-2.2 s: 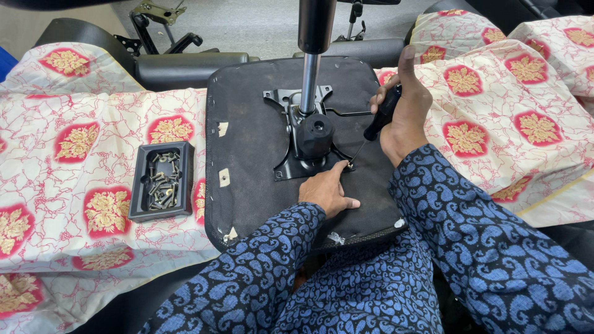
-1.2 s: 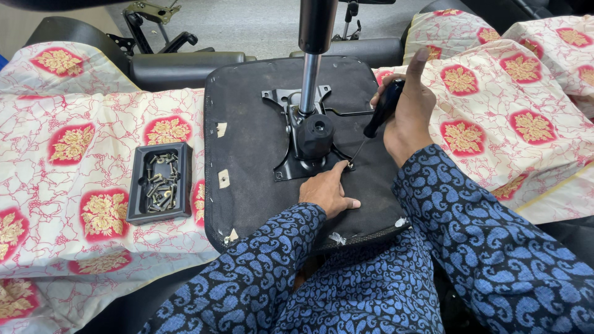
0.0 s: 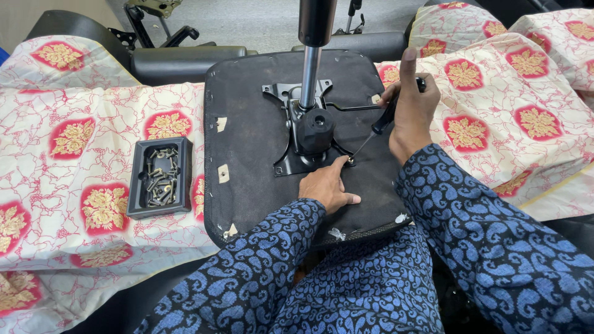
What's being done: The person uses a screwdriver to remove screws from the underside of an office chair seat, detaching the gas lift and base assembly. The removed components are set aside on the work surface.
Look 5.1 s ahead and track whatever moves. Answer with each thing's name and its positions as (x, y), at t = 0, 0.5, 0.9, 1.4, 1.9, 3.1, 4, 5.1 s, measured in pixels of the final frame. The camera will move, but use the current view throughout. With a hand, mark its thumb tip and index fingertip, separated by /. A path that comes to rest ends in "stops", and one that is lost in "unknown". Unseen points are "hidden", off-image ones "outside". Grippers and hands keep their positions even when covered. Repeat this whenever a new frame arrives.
black-handled screwdriver: (385, 119) (382, 119) (377, 119) (384, 117) (382, 115) (380, 116) (384, 114) (379, 107)
right hand: (411, 56)/(403, 84) (390, 67)/(398, 81) (366, 75)/(399, 79) (401, 82)/(397, 66) (400, 84)/(394, 69) (404, 86)/(394, 72) (408, 85)/(399, 66) (393, 88)/(387, 71)

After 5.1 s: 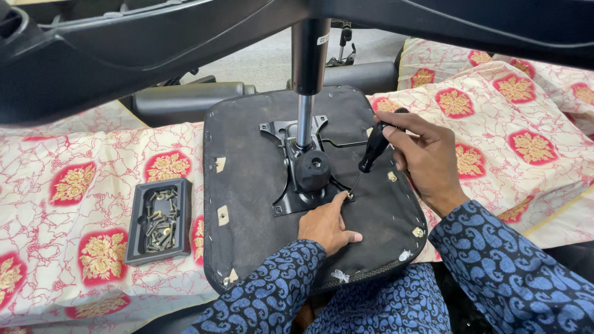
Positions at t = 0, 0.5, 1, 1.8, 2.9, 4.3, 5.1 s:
brass-colored screw: (350, 196) (348, 192) (347, 188) (346, 189) (357, 190) (355, 183) (351, 196)

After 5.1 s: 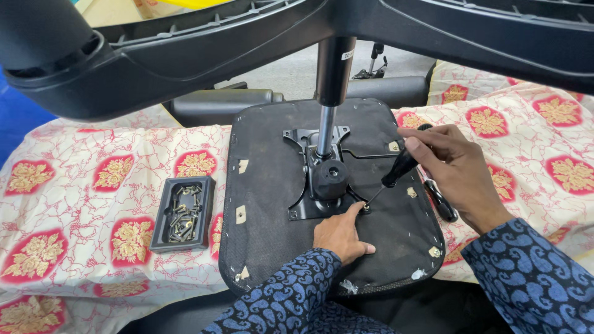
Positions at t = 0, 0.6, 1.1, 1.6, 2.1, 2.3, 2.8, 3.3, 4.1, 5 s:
right hand: (410, 143)/(403, 133) (403, 157)/(405, 135) (399, 150)/(403, 134) (403, 145)/(404, 131) (399, 146)/(400, 134) (414, 147)/(407, 130) (409, 145)/(402, 130) (400, 142)/(402, 126) (409, 138)/(402, 133) (413, 142)/(405, 128)

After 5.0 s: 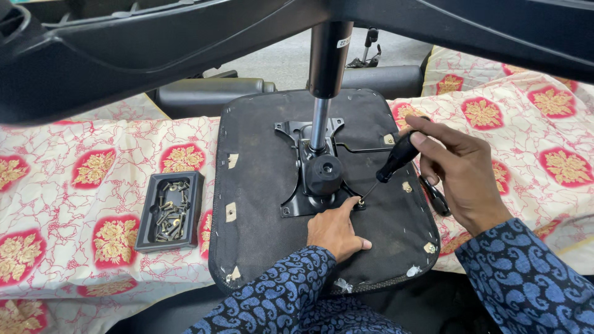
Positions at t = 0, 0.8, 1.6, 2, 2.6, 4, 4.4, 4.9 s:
black-handled screwdriver: (393, 164) (392, 174) (397, 171) (393, 174) stops
right hand: (415, 139)/(406, 123) (419, 152)/(410, 133) (410, 144)/(407, 130) (418, 146)/(406, 135) (414, 146)/(402, 136) (413, 152)/(406, 141) (416, 150)/(409, 132) (412, 148)/(409, 136)

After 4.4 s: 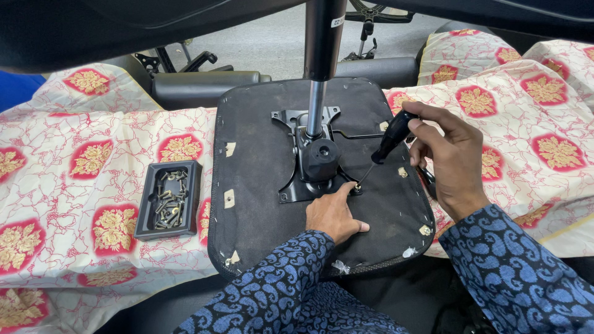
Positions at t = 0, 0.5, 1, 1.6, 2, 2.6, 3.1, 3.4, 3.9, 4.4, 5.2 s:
black-handled screwdriver: (385, 148) (390, 150) (399, 152) (394, 149) stops
right hand: (412, 124)/(405, 108) (408, 123)/(404, 112) (409, 123)/(411, 119) (410, 118)/(401, 101) (410, 117)/(406, 94) (416, 115)/(405, 95) (416, 117)/(403, 97) (405, 119)/(401, 103) (410, 120)/(408, 102) (413, 117)/(406, 102) (406, 119)/(405, 109)

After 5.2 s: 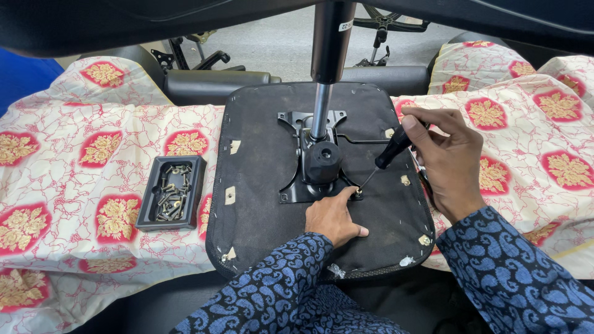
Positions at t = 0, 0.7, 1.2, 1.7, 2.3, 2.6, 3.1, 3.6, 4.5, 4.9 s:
black-handled screwdriver: (390, 152) (394, 155) (431, 156) (451, 172) (433, 182) (434, 189) stops
brass-colored screw: (358, 190) (358, 191) (357, 192) (357, 192) (357, 192) (353, 192) (348, 192) (347, 191) (347, 192) (343, 187)
left hand: (367, 235)/(355, 190) (367, 235)/(355, 190) (366, 235)/(354, 190) (363, 237)/(353, 192) (362, 239)/(351, 193) (359, 239)/(346, 188) (359, 240)/(343, 187) stops
right hand: (406, 125)/(406, 114) (422, 128)/(415, 103) (477, 129)/(480, 121) (460, 195)/(461, 201) (445, 183)/(445, 182) (355, 197)/(365, 187) (351, 196)/(353, 185) (348, 195)/(352, 186) (347, 196)/(346, 177) (360, 193)/(341, 176)

